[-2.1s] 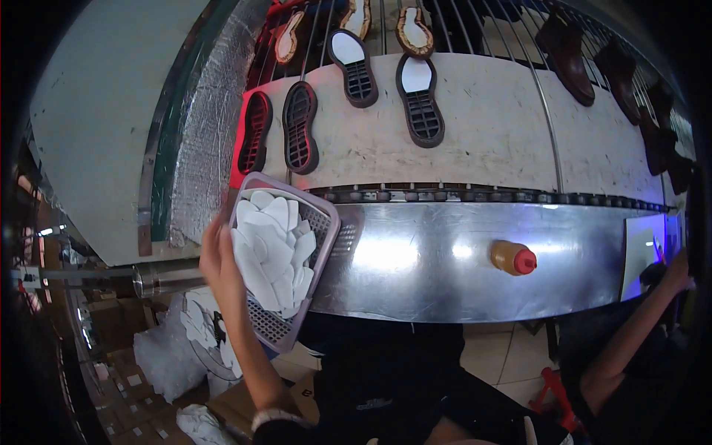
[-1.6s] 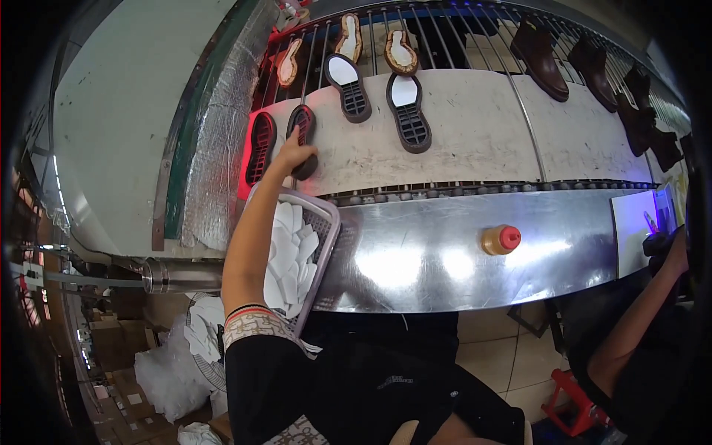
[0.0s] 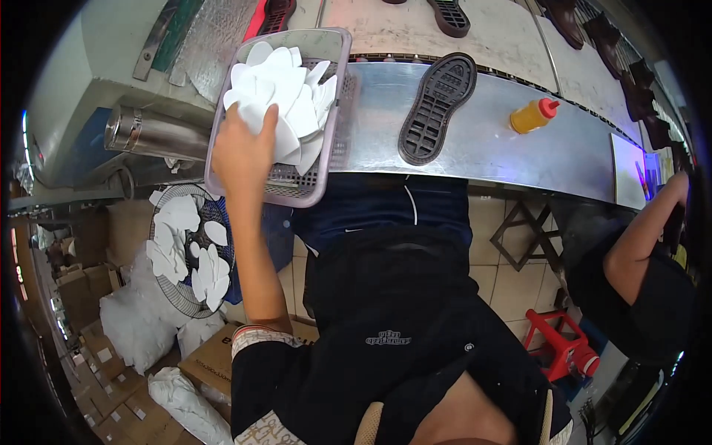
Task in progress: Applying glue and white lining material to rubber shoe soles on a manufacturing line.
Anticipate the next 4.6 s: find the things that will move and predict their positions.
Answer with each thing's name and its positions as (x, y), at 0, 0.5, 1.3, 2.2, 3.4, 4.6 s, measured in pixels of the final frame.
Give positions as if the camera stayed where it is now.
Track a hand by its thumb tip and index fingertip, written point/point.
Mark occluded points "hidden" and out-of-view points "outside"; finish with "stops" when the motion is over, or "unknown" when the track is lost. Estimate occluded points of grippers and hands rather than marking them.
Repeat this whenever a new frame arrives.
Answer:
white lining piece: hidden (255, 135) (228, 142) (443, 79) (395, 104) (434, 94)
glue bottle with red cap: (533, 116) (533, 116) (533, 116) (533, 116) (428, 68) (524, 102)
left hand: (290, 111)/(256, 103) (268, 146)/(238, 124) (205, 168)/(190, 133) (436, 74)/(446, 55) (373, 75)/(410, 68) (432, 106)/(429, 78)
right hand: (452, 285)/(450, 275) (436, 294)/(439, 283) (427, 269)/(430, 259) (514, 197)/(516, 195) (440, 82)/(429, 42) (509, 106)/(519, 97)

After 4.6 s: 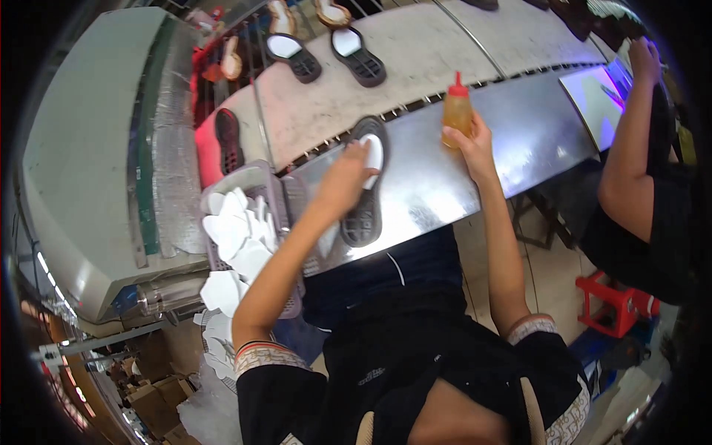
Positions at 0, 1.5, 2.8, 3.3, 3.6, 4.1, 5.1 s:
black rubber sole: (364, 187) (385, 178) (264, 115) (270, 114) (258, 112) (272, 109) (272, 109)
black rubber sole: (228, 140) (228, 140) (244, 105) (351, 159) stops
white lining piece: (370, 159) (390, 131) (259, 91) (261, 94) (256, 91) (267, 91) (267, 91)
glue bottle with red cap: (456, 115) (495, 119) (478, 115) (484, 115) (493, 129) (511, 144) (489, 105)
lasted boot upper with tan rim: (230, 58) (230, 58) (230, 58) (230, 58) (230, 58) (240, 55) (246, 74)
left hand: (373, 171)/(360, 145) (407, 170)/(388, 139) (255, 136)/(251, 134) (289, 116)/(269, 104) (272, 119)/(258, 103) (255, 54)/(233, 64) (258, 155)/(255, 144)
right hand: (444, 128)/(452, 108) (471, 123)/(501, 111) (464, 128)/(486, 109) (468, 128)/(491, 112) (476, 136)/(501, 125) (488, 148)/(513, 140) (470, 116)/(497, 105)

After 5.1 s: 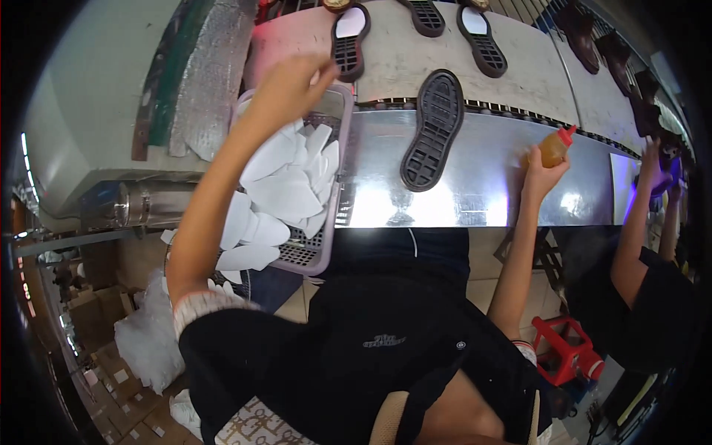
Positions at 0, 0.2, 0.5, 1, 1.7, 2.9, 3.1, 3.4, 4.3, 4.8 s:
white lining piece: hidden hidden (317, 144) (305, 136) (440, 98) (412, 180) (420, 202) (451, 173) (441, 105) (461, 96)
glue bottle with red cap: (555, 147) (548, 143) (544, 140) (544, 143) (532, 138) (481, 146) (495, 53) (534, 145) (536, 149) (537, 153)
left hand: (336, 81)/(332, 67) (308, 157)/(302, 125) (311, 156)/(309, 135) (300, 121)/(293, 110) (426, 112)/(424, 93) (371, 137)/(422, 127) (371, 156)/(428, 140) (444, 165)/(434, 128) (421, 126)/(432, 91) (457, 134)/(452, 96)
right hand: (535, 146)/(558, 149) (529, 142)/(554, 143) (525, 142)/(549, 141) (523, 144)/(548, 142) (519, 147)/(542, 136) (513, 168)/(492, 114) (531, 79)/(516, 41) (516, 146)/(534, 129) (513, 149)/(527, 139) (522, 149)/(534, 142)

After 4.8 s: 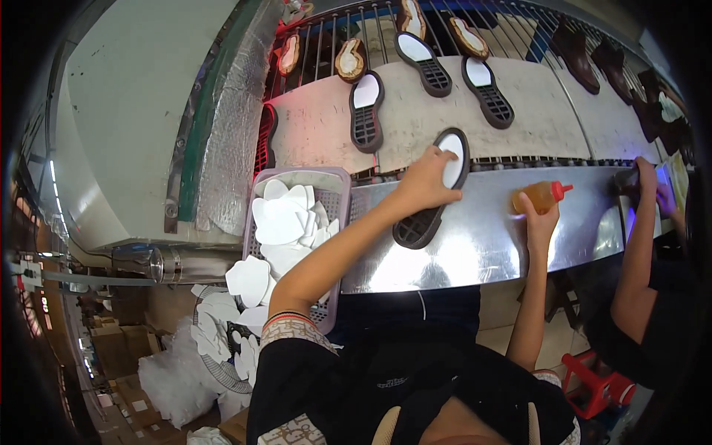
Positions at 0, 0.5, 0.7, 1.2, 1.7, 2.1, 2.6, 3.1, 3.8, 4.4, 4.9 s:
black rubber sole: (433, 189) (295, 81) (304, 104) (325, 87) stops
white lining piece: (451, 159) (290, 59) (304, 88) (324, 69) stops
glue bottle with red cap: (538, 198) (552, 223) (553, 229) (533, 196) (545, 173) stops
left hand: (455, 194)/(448, 156) (314, 70)/(298, 60) (318, 101)/(305, 87) (386, 70)/(377, 51) (482, 169)/(484, 143) (494, 172)/(501, 151) (482, 164)/(479, 137) (479, 145)/(481, 134) (502, 129)/(502, 129) (516, 136)/(517, 134) (514, 137)/(516, 137)
right hand: (523, 196)/(537, 186) (531, 205)/(546, 198) (529, 206)/(547, 200) (519, 197)/(558, 189) outside (460, 427)/(409, 418) (440, 392)/(407, 389) (485, 319)/(469, 319) (521, 147)/(514, 148) stops

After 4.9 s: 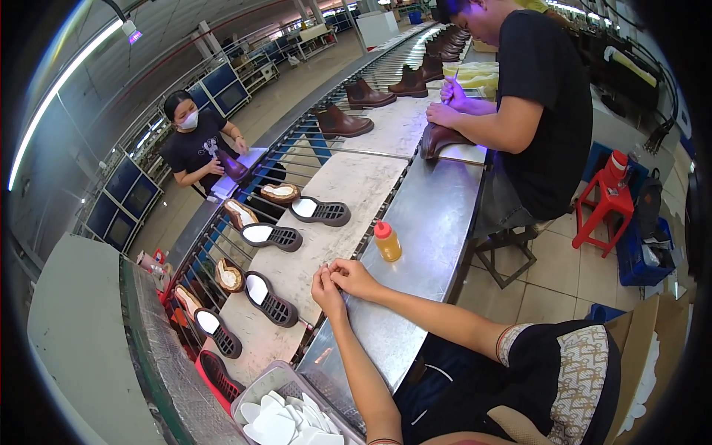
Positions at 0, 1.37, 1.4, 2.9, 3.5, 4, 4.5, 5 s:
left hand: (322, 270)/(327, 265) (340, 274)/(338, 267) (342, 273)/(340, 266) (349, 277)/(346, 273) (350, 280)/(347, 277) (342, 281)/(343, 278) (344, 281)/(335, 272) (343, 283)/(327, 271)
right hand: (331, 274)/(330, 274) (341, 267)/(331, 262) (343, 266)/(332, 260) (348, 263)/(337, 256) (346, 259)/(337, 256) (341, 272)/(333, 261) stops

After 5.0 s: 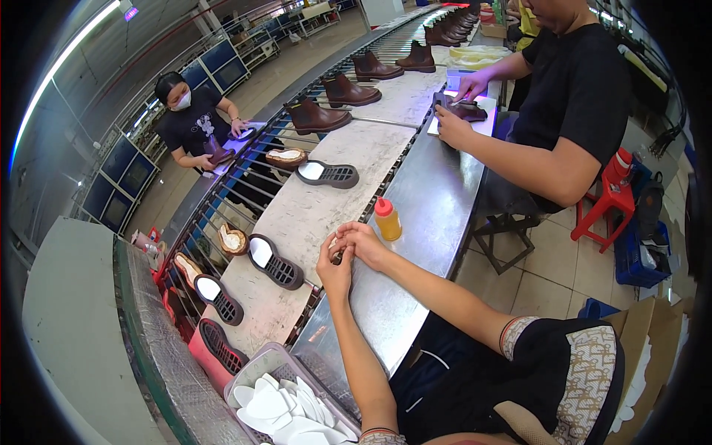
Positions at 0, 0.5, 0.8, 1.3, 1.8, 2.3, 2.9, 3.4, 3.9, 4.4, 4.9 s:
left hand: (350, 248)/(335, 236) (351, 254)/(333, 236) (351, 257)/(331, 236) (349, 259)/(330, 238) (348, 261)/(329, 240) (346, 263)/(328, 241) (345, 265)/(328, 243) (344, 267)/(331, 245) (343, 269)/(329, 247) stops
right hand: (343, 238)/(337, 231) (341, 244)/(335, 235) (339, 248)/(332, 237) (338, 250)/(331, 239) (338, 251)/(330, 241) (334, 253)/(328, 243) (333, 255)/(329, 245) (332, 257)/(330, 246) (329, 259)/(329, 247) (329, 261)/(328, 249) (330, 262)/(325, 252)

